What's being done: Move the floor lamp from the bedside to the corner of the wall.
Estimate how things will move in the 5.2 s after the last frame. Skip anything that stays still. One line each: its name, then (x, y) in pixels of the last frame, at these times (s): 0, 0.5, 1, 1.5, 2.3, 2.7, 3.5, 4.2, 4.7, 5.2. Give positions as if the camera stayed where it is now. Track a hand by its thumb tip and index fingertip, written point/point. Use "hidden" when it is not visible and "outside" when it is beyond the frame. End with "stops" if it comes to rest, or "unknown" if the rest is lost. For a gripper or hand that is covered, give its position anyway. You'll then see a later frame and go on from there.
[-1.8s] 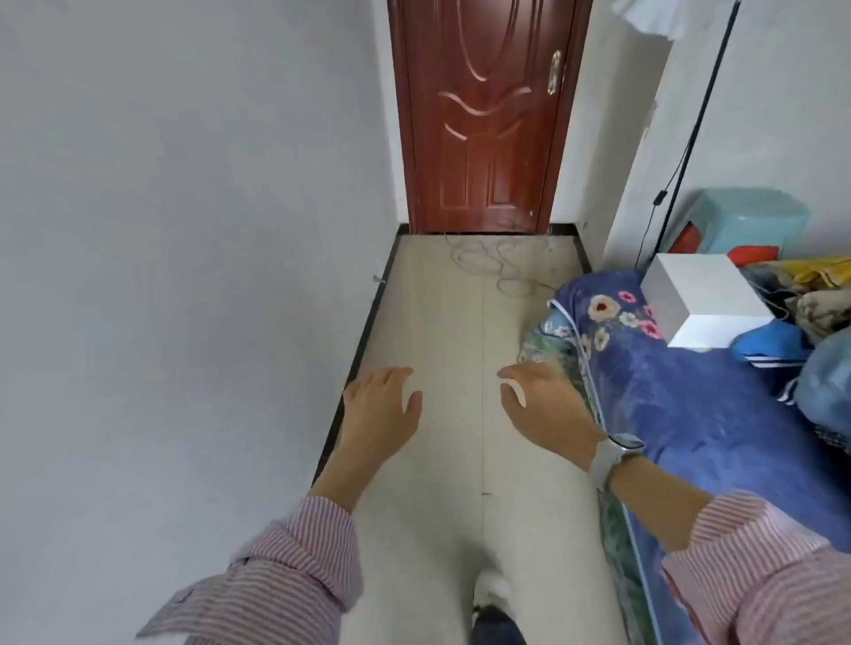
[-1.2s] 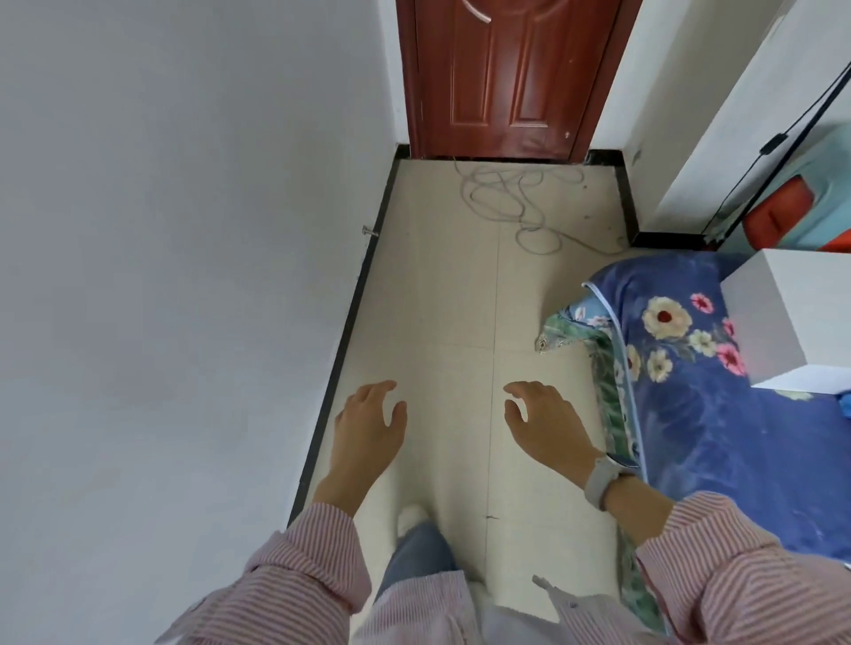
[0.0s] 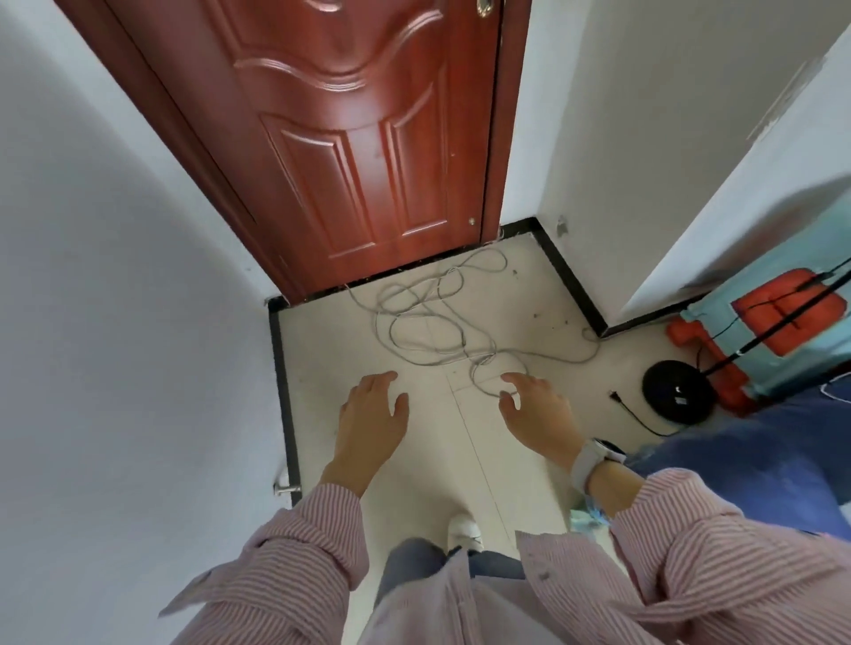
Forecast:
black floor lamp: (765, 335) (765, 335) (765, 335) (765, 335) (799, 286) (755, 269) (757, 262) (823, 227) outside outside
black lamp cord with switch and plug: (745, 313) (745, 313) (745, 313) (745, 313) (781, 277) (731, 253) (733, 234) (807, 193) outside outside
left hand: (403, 393)/(395, 371) (519, 223)/(523, 215) (663, 238)/(673, 236) (787, 282)/(782, 263) (820, 299)/(821, 293) (805, 275)/(808, 279) (836, 266)/(814, 273) outside outside outside
right hand: (503, 392)/(502, 376) (577, 282)/(586, 282) (674, 307)/(672, 315) (760, 341)/(777, 346) (764, 331)/(791, 335) (745, 306)/(751, 308) (754, 297)/(763, 295) (779, 267)/(773, 277) (826, 276)/(808, 284) outside

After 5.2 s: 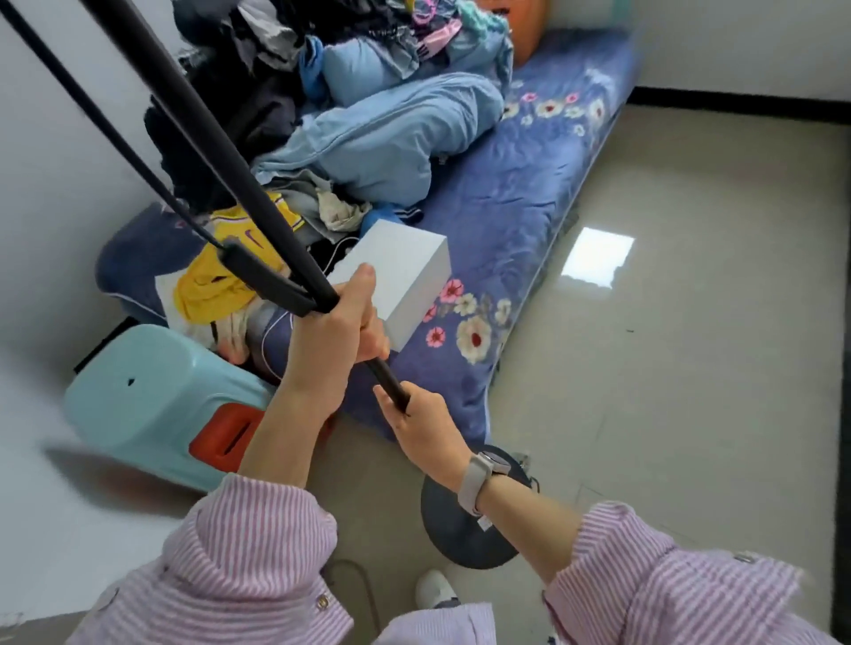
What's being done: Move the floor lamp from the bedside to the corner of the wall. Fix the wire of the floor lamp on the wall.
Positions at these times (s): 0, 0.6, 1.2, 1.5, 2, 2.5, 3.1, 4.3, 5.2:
black floor lamp: (332, 306) (811, 165) outside outside outside outside outside outside outside
black lamp cord with switch and plug: (270, 281) (763, 119) outside outside outside outside outside outside outside
left hand: (376, 266)/(351, 329) outside outside outside outside outside outside outside outside
right hand: (376, 390)/(391, 415) (734, 295)/(766, 325) (826, 115)/outside (829, 36)/outside outside outside outside outside (846, 15)/(845, 18)

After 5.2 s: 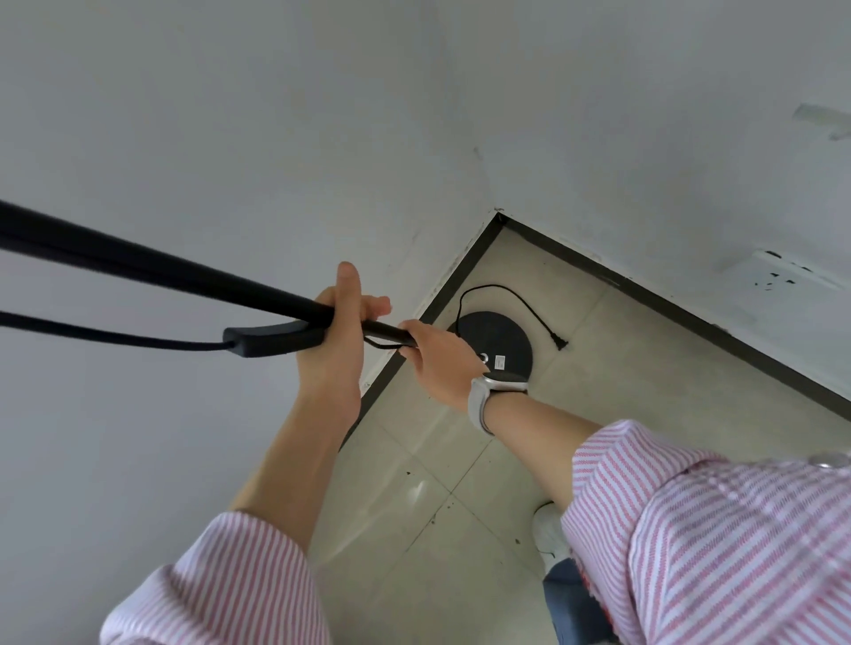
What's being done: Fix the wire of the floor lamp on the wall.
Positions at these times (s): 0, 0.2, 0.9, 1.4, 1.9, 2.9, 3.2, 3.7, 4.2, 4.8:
black floor lamp: (326, 315) (323, 329) (333, 316) (265, 312) (292, 282) (370, 286) stops
black lamp cord with switch and plug: (277, 339) (274, 359) (329, 379) (282, 415) (341, 337) (486, 301) (520, 312) (641, 308) outside outside
left hand: (344, 263)/(380, 301) (371, 300)/(368, 310) (279, 430)/(192, 369) (186, 306)/(204, 297) (228, 211)/(242, 223) (472, 286)/(474, 307) (450, 224)/(491, 224) (645, 294)/(691, 304) (847, 453)/outside outside
right hand: (401, 340)/(397, 328) (418, 358)/(408, 321) (346, 357)/(334, 325) (293, 402)/(281, 322) (329, 310)/(322, 296) (465, 317)/(492, 336) (564, 338)/(559, 344) (735, 388)/(728, 413) outside outside

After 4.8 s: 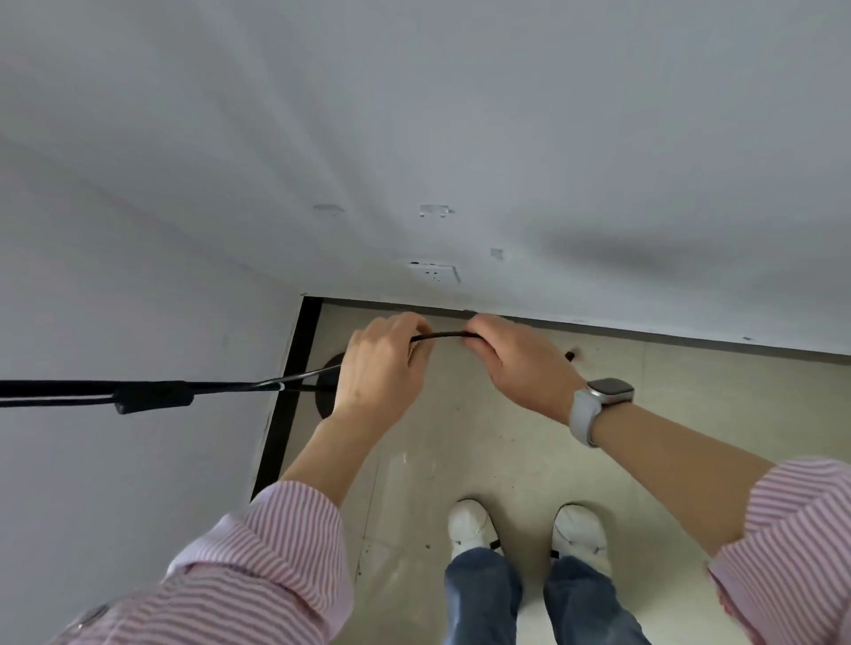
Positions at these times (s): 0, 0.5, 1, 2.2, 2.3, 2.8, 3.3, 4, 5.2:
black lamp cord with switch and plug: (441, 335) (357, 280) (333, 218) (381, 210) (383, 210) (385, 200) (387, 212) (397, 203) (463, 188)
left hand: (423, 335)/(423, 326) (317, 288)/(319, 268) (281, 237)/(287, 216) (307, 214)/(308, 216) (307, 214)/(309, 217) (307, 216)/(310, 220) (299, 222)/(305, 224) (293, 212)/(298, 211) (479, 248)/(484, 258)
right hand: (466, 332)/(464, 335) (382, 279)/(378, 269) (362, 216)/(373, 215) (454, 216)/(465, 216) (452, 216)/(462, 215) (437, 198)/(441, 202) (441, 201)/(446, 200) (480, 238)/(469, 245) (514, 267)/(503, 267)

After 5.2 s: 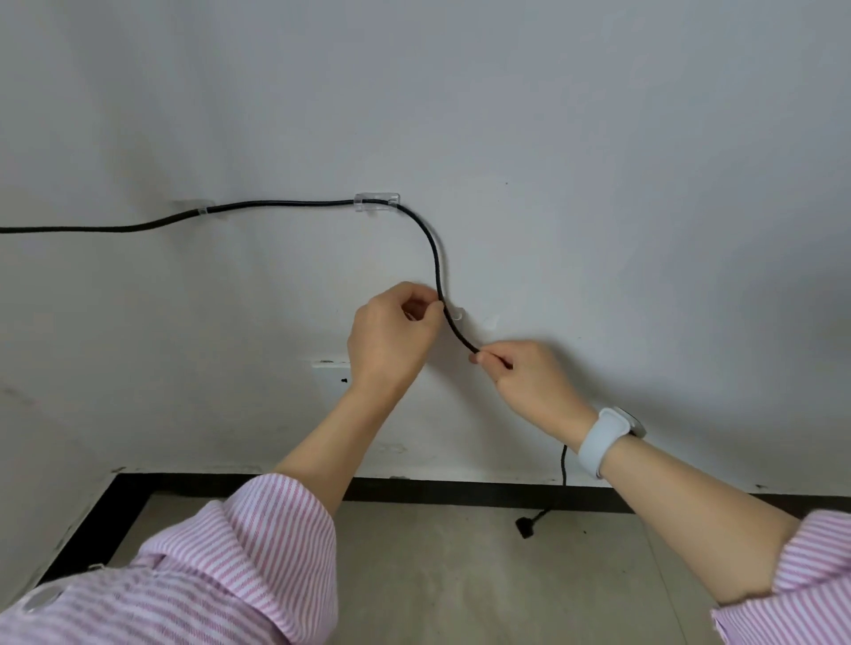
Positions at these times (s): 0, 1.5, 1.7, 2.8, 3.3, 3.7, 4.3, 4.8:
black lamp cord with switch and plug: (412, 215) (451, 218) (458, 226) (491, 331) (494, 337) (491, 342) (493, 336) (490, 331)
left hand: (435, 302)/(445, 307) (375, 470)/(384, 480) (361, 501)/(375, 511) (328, 488)/(332, 494) (339, 474)/(338, 485) (346, 453)/(347, 459) (343, 452)/(350, 446) (380, 481)/(382, 455)
right hand: (481, 350)/(463, 357) (404, 429)/(402, 447) (426, 414)/(424, 433) (419, 444)/(416, 446) (416, 443)/(414, 445) (442, 448)/(441, 449) (465, 453)/(457, 461) (471, 452)/(467, 456)

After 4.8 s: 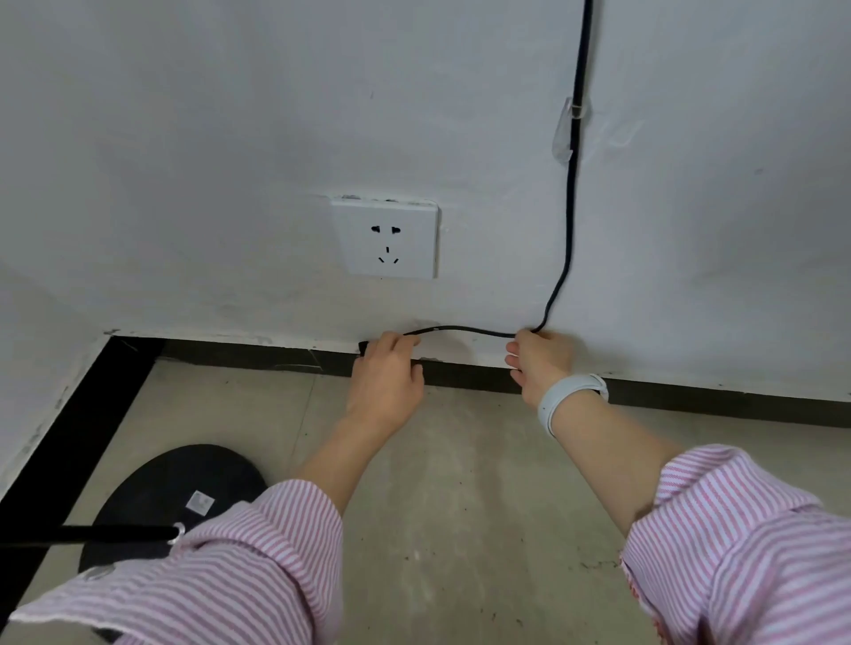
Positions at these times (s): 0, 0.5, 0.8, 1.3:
left hand: (412, 362)/(413, 333) (390, 351)/(393, 333) (399, 335)/(400, 327) (401, 331)/(402, 334)
right hand: (521, 336)/(519, 341) (529, 337)/(523, 347) (546, 336)/(542, 344) (500, 363)/(500, 371)

